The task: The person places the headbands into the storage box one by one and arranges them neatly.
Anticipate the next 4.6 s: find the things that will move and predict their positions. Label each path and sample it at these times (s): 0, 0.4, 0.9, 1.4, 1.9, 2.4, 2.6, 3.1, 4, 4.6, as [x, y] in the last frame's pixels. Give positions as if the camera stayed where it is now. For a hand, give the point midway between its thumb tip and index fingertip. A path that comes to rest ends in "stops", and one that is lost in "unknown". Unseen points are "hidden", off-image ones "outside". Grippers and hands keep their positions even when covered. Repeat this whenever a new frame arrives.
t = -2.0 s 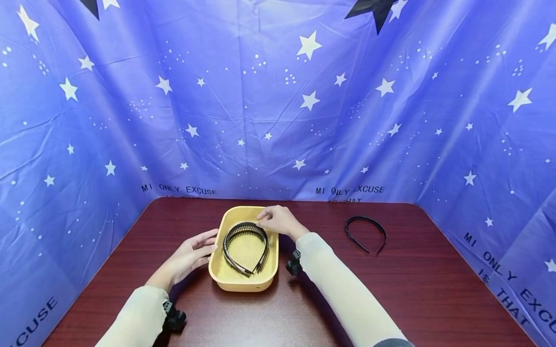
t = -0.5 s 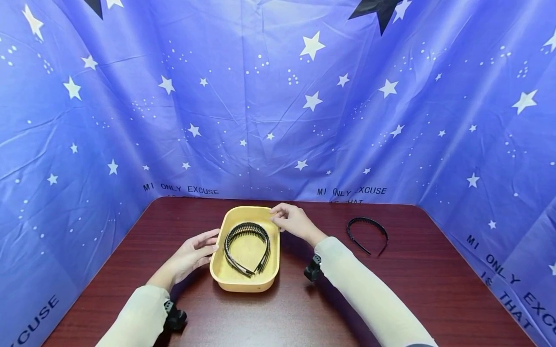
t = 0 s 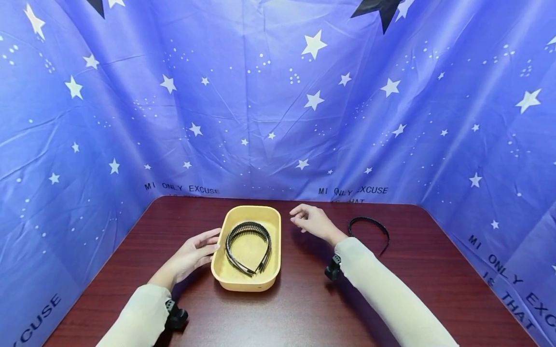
right hand: [295, 219] [319, 215] [345, 210] [366, 211] [384, 220] [387, 224] [387, 226] [387, 230] stops

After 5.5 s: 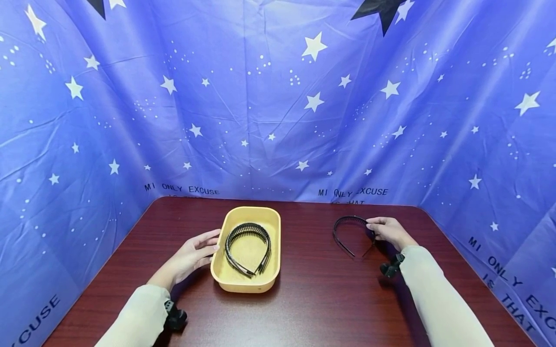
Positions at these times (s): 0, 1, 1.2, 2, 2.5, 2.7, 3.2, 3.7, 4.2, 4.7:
black toothed headband: [354, 234] [333, 230] [329, 229] [313, 228] [303, 229] [297, 230] [282, 232] [271, 233] [258, 238] [255, 239]
right hand: [372, 225] [350, 220] [345, 219] [330, 216] [320, 217] [314, 218] [299, 220] [288, 221] [277, 224] [272, 224]

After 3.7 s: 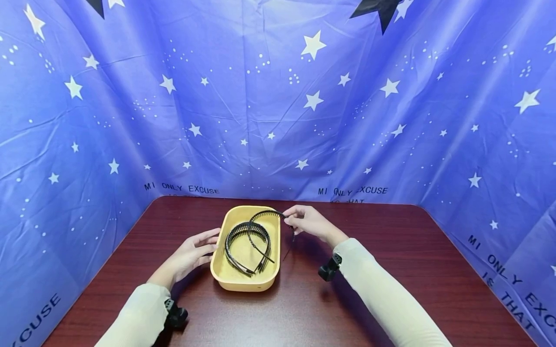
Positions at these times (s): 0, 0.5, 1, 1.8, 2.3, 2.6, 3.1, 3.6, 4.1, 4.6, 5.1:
black toothed headband: [270, 232] [258, 237] [254, 238] [250, 240] [249, 243] stops
right hand: [287, 220] [277, 223] [271, 223] [269, 224] [267, 226] [268, 226] [266, 227] [266, 226] [268, 222] [272, 222] [284, 227]

